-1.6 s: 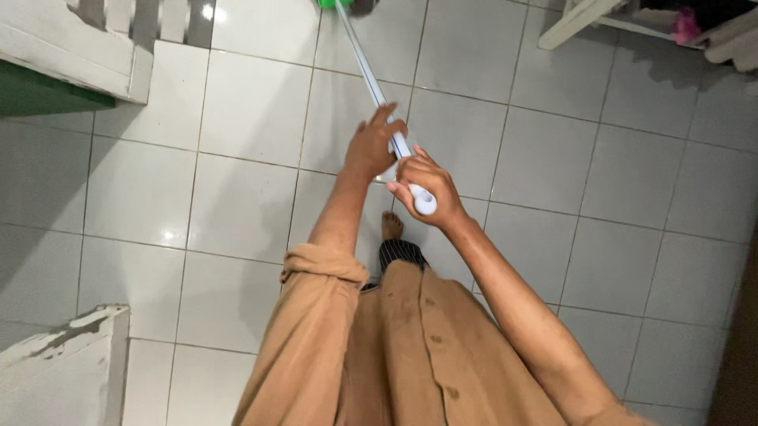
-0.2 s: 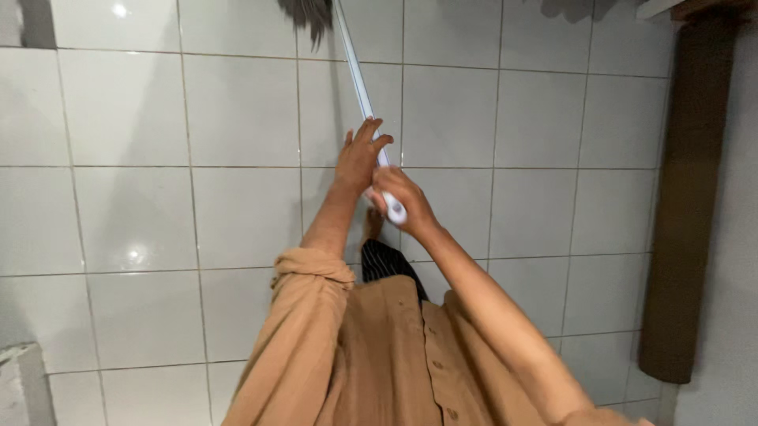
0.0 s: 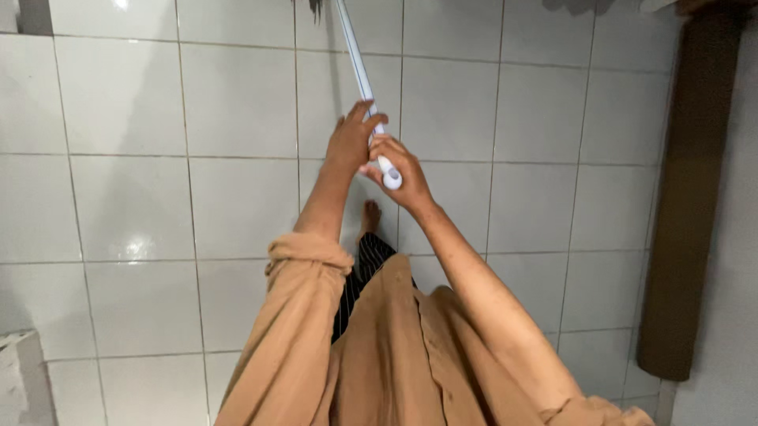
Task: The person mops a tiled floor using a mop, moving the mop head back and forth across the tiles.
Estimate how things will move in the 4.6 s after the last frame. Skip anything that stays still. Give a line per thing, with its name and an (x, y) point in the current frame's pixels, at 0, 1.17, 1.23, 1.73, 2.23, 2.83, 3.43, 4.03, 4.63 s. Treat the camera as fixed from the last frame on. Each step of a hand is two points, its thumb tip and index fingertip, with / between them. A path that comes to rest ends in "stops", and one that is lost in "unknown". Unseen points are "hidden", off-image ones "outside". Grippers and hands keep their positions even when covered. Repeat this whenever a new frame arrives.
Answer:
string mop with white handle and green clamp: (361, 77) (405, 107) (407, 101) (412, 76) (435, 33) (395, 83) (337, 81) (289, 84) (398, 110)
left hand: (372, 149)/(383, 125) (423, 165)/(429, 158) (423, 167)/(430, 160) (411, 144)/(427, 119) (428, 104)/(444, 84) (410, 141)/(404, 140) (355, 147)/(354, 145) (328, 133)/(327, 133) (418, 165)/(422, 159)
right hand: (361, 175)/(375, 163) (414, 216)/(423, 229) (419, 222)/(425, 235) (420, 181)/(422, 188) (418, 131)/(430, 135) (394, 186)/(401, 193) (337, 194)/(352, 199) (333, 183)/(339, 182) (420, 215)/(428, 218)

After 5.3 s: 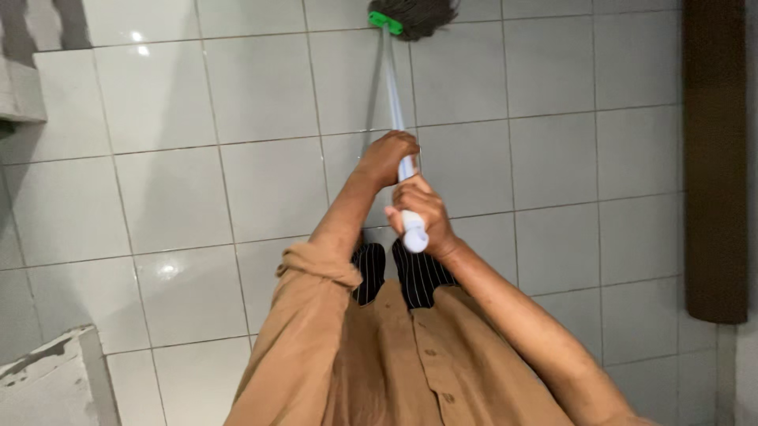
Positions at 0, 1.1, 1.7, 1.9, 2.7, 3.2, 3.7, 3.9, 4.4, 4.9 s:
string mop with white handle and green clamp: (397, 115) (314, 107) (301, 92) (316, 87) (378, 167) (373, 129) (370, 99) (361, 114) (395, 149) (381, 121)
left hand: (409, 164)/(408, 161) (359, 149)/(352, 154) (326, 150)/(327, 125) (331, 146)/(336, 115) (411, 204)/(414, 196) (396, 177)/(403, 169) (389, 145)/(397, 128) (383, 165)/(392, 149) (414, 194)/(414, 186) (400, 175)/(400, 171)
right hand: (386, 207)/(397, 212) (351, 209)/(361, 205) (314, 182)/(322, 183) (317, 166)/(329, 154) (410, 265)/(421, 277) (387, 236)/(400, 244) (374, 178)/(384, 175) (367, 205)/(377, 203) (388, 228)/(399, 235) (378, 221)/(385, 223)

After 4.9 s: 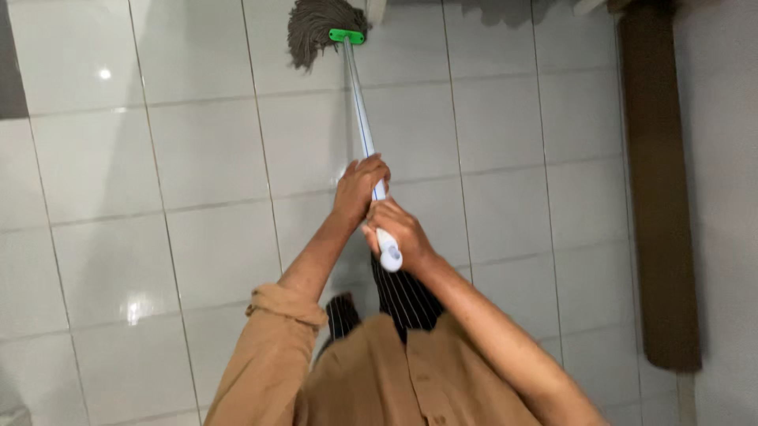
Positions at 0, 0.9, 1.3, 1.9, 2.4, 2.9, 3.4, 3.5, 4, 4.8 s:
string mop with white handle and green clamp: (364, 130) (357, 110) (321, 126) (292, 158) (361, 156) (370, 132) (370, 121) (365, 119) (324, 137) (356, 127)
left hand: (384, 184)/(383, 181) (365, 162)/(373, 137) (347, 174)/(342, 172) (339, 195)/(336, 193) (396, 193)/(395, 190) (391, 180)/(390, 175) (373, 172)/(382, 145) (371, 177)/(377, 154) (356, 176)/(347, 178) (389, 173)/(386, 170)
right hand: (365, 227)/(372, 229) (355, 215)/(369, 209) (333, 240)/(346, 240) (348, 254)/(353, 255) (396, 260)/(399, 262) (377, 237)/(383, 241) (352, 192)/(360, 194) (352, 205)/(363, 207) (329, 230)/(344, 236) (381, 221)/(386, 228)

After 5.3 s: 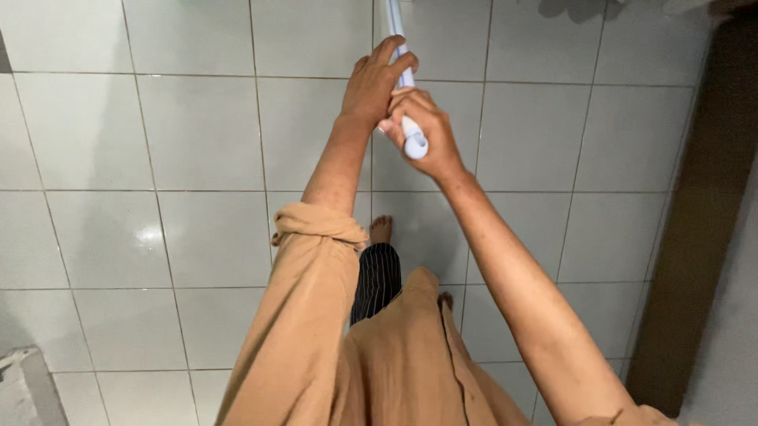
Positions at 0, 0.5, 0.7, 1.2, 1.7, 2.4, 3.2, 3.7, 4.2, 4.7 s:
string mop with white handle and green clamp: (399, 41) (356, 65) (351, 64) (348, 44) (355, 66) (325, 74) (454, 98) (372, 74) (293, 83) (367, 93)
left hand: (405, 92)/(410, 71) (369, 121)/(378, 115) (376, 122)/(378, 114) (386, 125)/(385, 121) (375, 111)/(376, 107) (367, 133)/(363, 130) (463, 157)/(460, 150) (373, 134)/(367, 132) (335, 126)/(330, 123) (403, 146)/(398, 143)
right hand: (381, 122)/(397, 123) (354, 199)/(377, 198) (361, 195)/(379, 200) (369, 173)/(379, 173) (363, 161)/(368, 157) (364, 189)/(365, 186) (443, 200)/(453, 203) (336, 198)/(358, 191) (334, 182)/(341, 180) (397, 203)/(403, 204)

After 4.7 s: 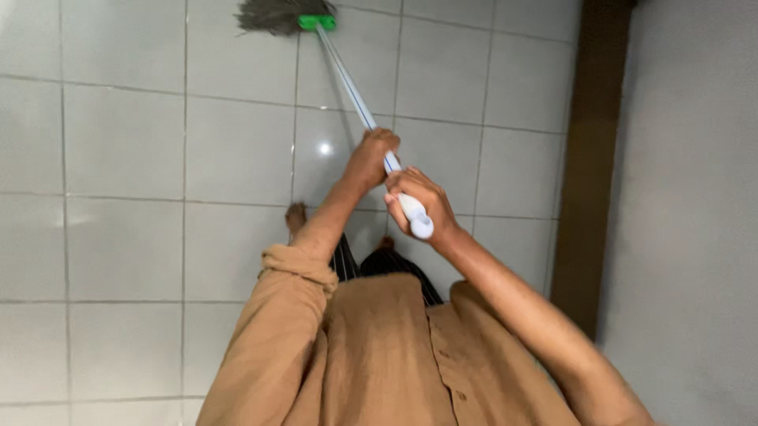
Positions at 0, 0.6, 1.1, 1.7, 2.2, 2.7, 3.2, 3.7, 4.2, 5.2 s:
string mop with white handle and green clamp: (364, 112) (379, 111) (366, 71) (359, 75) (390, 123) (409, 90) (414, 59) (380, 106) (362, 113) (365, 60)
left hand: (393, 161)/(389, 157) (385, 166)/(383, 164) (349, 119)/(373, 98) (362, 132)/(373, 112) (425, 160)/(420, 158) (424, 142)/(417, 138) (401, 120)/(420, 88) (391, 154)/(392, 150) (397, 160)/(387, 161) (369, 120)/(378, 104)
right hand: (388, 201)/(393, 202) (363, 211)/(367, 209) (336, 151)/(338, 146) (351, 168)/(359, 166) (422, 208)/(424, 221) (402, 190)/(408, 198) (403, 125)/(407, 129) (369, 204)/(379, 204) (383, 203)/(394, 208) (358, 151)/(374, 153)

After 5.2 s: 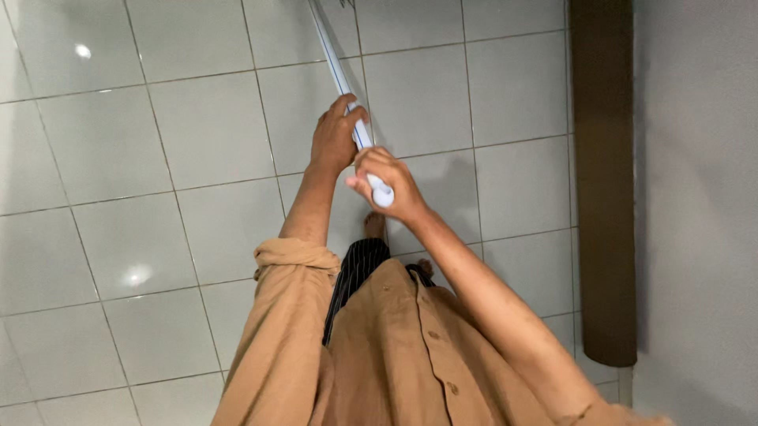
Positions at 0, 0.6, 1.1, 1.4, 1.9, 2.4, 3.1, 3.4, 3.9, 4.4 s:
string mop with white handle and green clamp: (340, 80) (311, 128) (293, 129) (354, 153) (392, 138) (374, 69) (388, 139) (412, 151) (427, 66) (421, 76)
left hand: (356, 137)/(362, 120) (348, 167)/(341, 167) (344, 171)/(342, 170) (399, 190)/(396, 188) (409, 184)/(409, 180) (363, 134)/(383, 97) (407, 178)/(414, 165) (435, 191)/(434, 187) (430, 119)/(442, 100) (423, 118)/(433, 104)
right hand: (346, 182)/(362, 181) (329, 223)/(348, 225) (342, 224)/(357, 224) (396, 255)/(405, 260) (389, 248)/(400, 254) (356, 147)/(370, 148) (399, 241)/(413, 249) (423, 246)/(435, 257) (421, 153)/(425, 162) (409, 161)/(423, 174)

